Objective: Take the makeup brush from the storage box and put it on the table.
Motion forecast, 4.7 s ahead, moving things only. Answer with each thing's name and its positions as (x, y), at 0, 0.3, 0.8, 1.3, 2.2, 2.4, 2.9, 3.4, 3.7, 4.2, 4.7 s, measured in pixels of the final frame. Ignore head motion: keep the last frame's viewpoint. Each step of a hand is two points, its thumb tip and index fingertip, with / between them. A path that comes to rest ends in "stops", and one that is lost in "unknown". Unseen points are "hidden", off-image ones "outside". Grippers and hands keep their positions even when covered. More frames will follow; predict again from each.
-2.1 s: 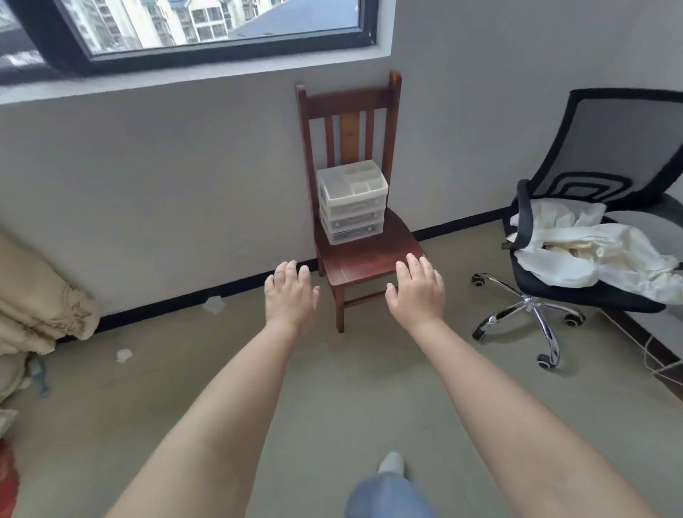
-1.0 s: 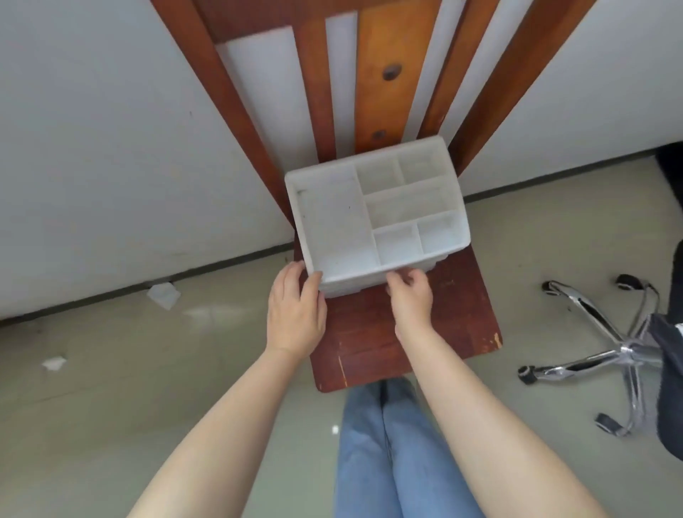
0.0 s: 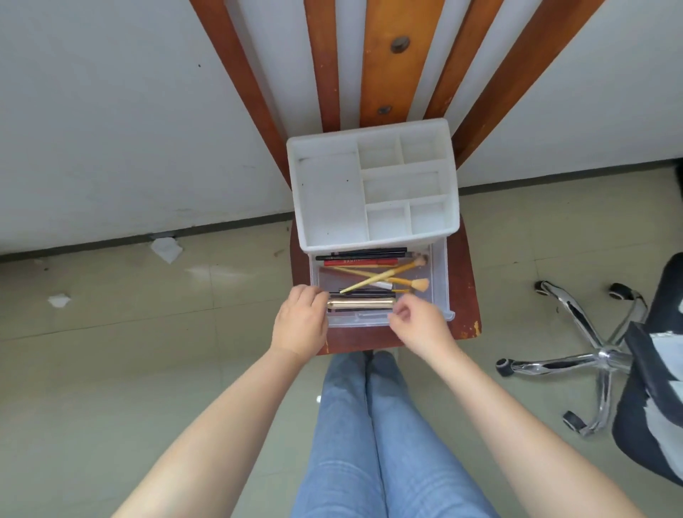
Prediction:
clear plastic drawer: (382, 288) (381, 288) (381, 286) (378, 287) (375, 289) (375, 285) (376, 288) (377, 282) (378, 282) (381, 280) (391, 264)
bunch of red and yellow makeup brushes: (374, 268) (357, 272) (364, 268) (447, 289) (434, 310) (436, 307) (450, 300) (457, 293) (459, 293) (464, 295) (359, 295)
bunch of black and gold makeup brushes: (361, 300) (361, 300) (361, 300) (372, 297) (372, 287) (374, 291) (381, 297) (390, 290) (385, 282) (395, 290) (319, 282)
left hand: (312, 325)/(318, 309) (309, 301)/(307, 270) (313, 304)/(307, 270) (348, 298)/(353, 266) (351, 277)/(353, 270) (345, 295)/(347, 286) (356, 298)/(361, 272) (369, 279)/(373, 269) (355, 278)/(360, 270) (380, 286)/(382, 283) (312, 304)/(301, 301)
right hand: (391, 314)/(392, 316) (396, 280)/(372, 245) (391, 273)/(380, 260) (459, 309)/(463, 313) (411, 316)/(414, 311) (416, 315)/(418, 314) (434, 312)/(435, 309) (437, 302)/(439, 300) (438, 302)/(443, 298) (440, 310)/(443, 305) (372, 314)/(371, 303)

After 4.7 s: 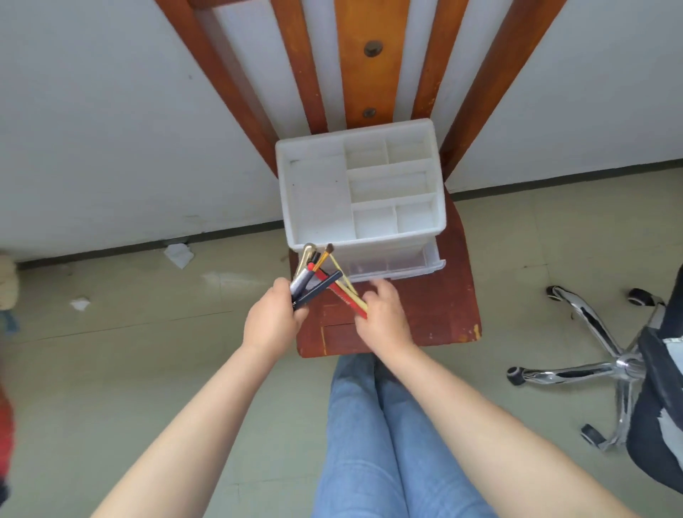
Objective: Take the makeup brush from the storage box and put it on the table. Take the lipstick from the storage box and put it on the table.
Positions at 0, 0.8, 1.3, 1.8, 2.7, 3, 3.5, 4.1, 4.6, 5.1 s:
bunch of red and yellow makeup brushes: (347, 294) (570, 299) outside hidden hidden hidden hidden hidden hidden hidden
bunch of black and gold makeup brushes: (305, 280) (467, 240) outside hidden hidden hidden hidden hidden hidden hidden
left hand: (299, 302)/(287, 299) (423, 232)/(429, 219) outside unknown
right hand: (360, 313)/(361, 303) (579, 319)/(591, 312) outside unknown

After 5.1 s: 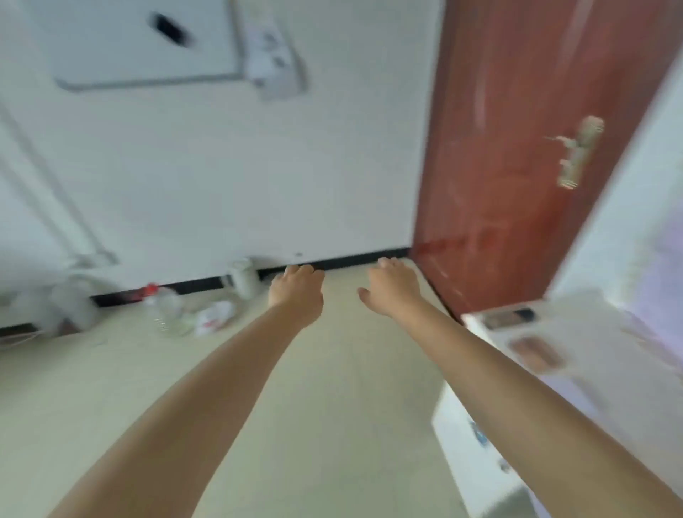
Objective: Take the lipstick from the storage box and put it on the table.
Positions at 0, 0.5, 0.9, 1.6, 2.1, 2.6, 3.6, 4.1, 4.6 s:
left hand: (316, 287)/(319, 274) outside outside outside outside outside outside outside outside
right hand: (361, 287)/(373, 278) outside outside outside outside outside outside outside outside

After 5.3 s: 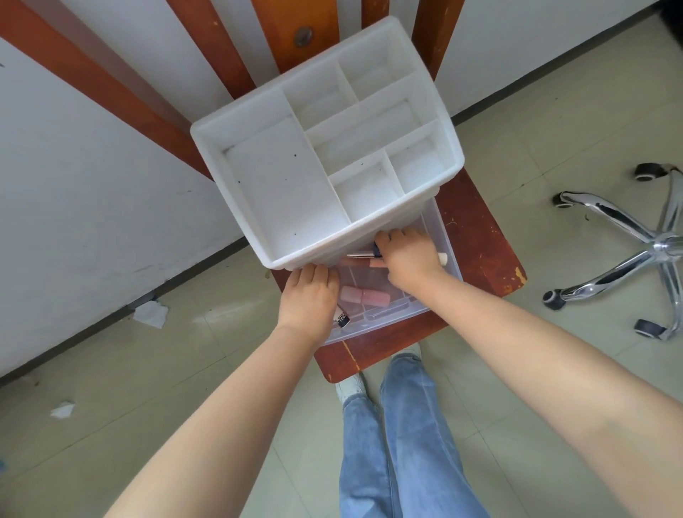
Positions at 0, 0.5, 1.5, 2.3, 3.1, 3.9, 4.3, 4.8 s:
bunch of slim lipsticks and navy tube: (390, 258) (439, 262) (422, 283) (414, 333) (392, 260) outside hidden hidden
bunch of pink lip gloss tubes: (350, 299) (362, 298) (358, 298) (287, 354) (303, 345) outside hidden hidden
left hand: (317, 297)/(330, 269) (343, 294)/(359, 274) (321, 324)/(336, 306) (292, 376)/(288, 363) (297, 374)/(299, 369) (649, 462)/(655, 423) unknown
right hand: (396, 262)/(383, 240) (457, 273)/(445, 253) (412, 274)/(398, 264) (389, 342)/(398, 326) (362, 265)/(371, 255) outside unknown

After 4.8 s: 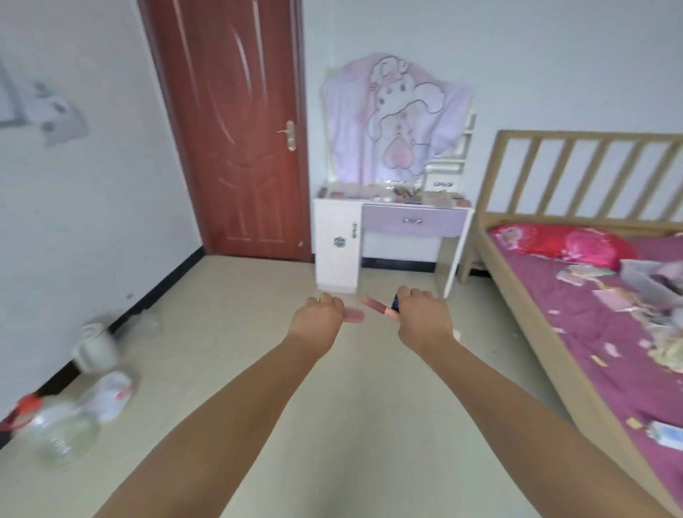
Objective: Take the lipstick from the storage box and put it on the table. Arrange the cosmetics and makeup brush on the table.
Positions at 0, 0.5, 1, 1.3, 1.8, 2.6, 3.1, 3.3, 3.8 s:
bunch of slim lipsticks and navy tube: (391, 309) (424, 214) (405, 175) (387, 174) (387, 189) stops
bunch of pink lip gloss tubes: (350, 315) (390, 205) (384, 176) (367, 173) (369, 186) (379, 191) stops
left hand: (317, 321)/(329, 305) (372, 208)/(377, 200) (375, 176)/(377, 173) (365, 171)/(361, 171) (369, 183)/(367, 187) (369, 187)/(367, 189) (327, 187)/(323, 187) (326, 196)/(319, 197) (319, 189)/(318, 190)
right hand: (408, 319)/(401, 301) (429, 217)/(432, 209) (410, 176)/(410, 171) (389, 175)/(389, 174) (385, 188)/(386, 185) (385, 187)/(389, 186) (347, 189)/(347, 189) (338, 191)/(337, 192) (329, 188)/(328, 187)

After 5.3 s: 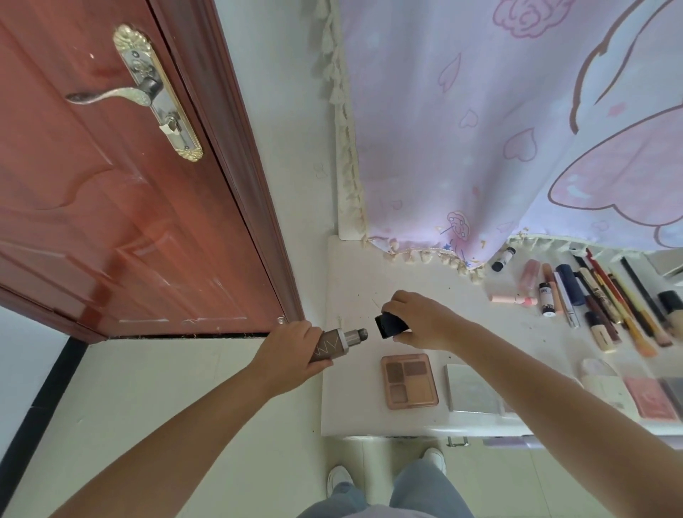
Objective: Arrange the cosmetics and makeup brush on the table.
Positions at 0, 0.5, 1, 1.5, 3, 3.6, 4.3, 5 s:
brown foundation bottle: (330, 345) (340, 363) (357, 371) (354, 379) (355, 387) stops
black square bottle cap: (391, 325) (368, 339) (361, 344) stops
brown four-pan makeup palette: (410, 381) (410, 381) (410, 381) (410, 381) (483, 248) (419, 308) (408, 385) (415, 380)
left hand: (332, 369)/(316, 344) (347, 367)/(329, 353) (364, 372)/(340, 371) (386, 422)/(354, 404) (492, 291)/(477, 231) (399, 344)/(393, 314) (386, 413)/(383, 400) (412, 380)/(399, 371)
right hand: (391, 331)/(380, 308) (373, 345)/(357, 330) (371, 331)/(350, 340) (392, 359)/(371, 325) (510, 282)/(470, 236) (433, 249)/(424, 270) (411, 317)/(417, 337) (472, 417)/(449, 368)

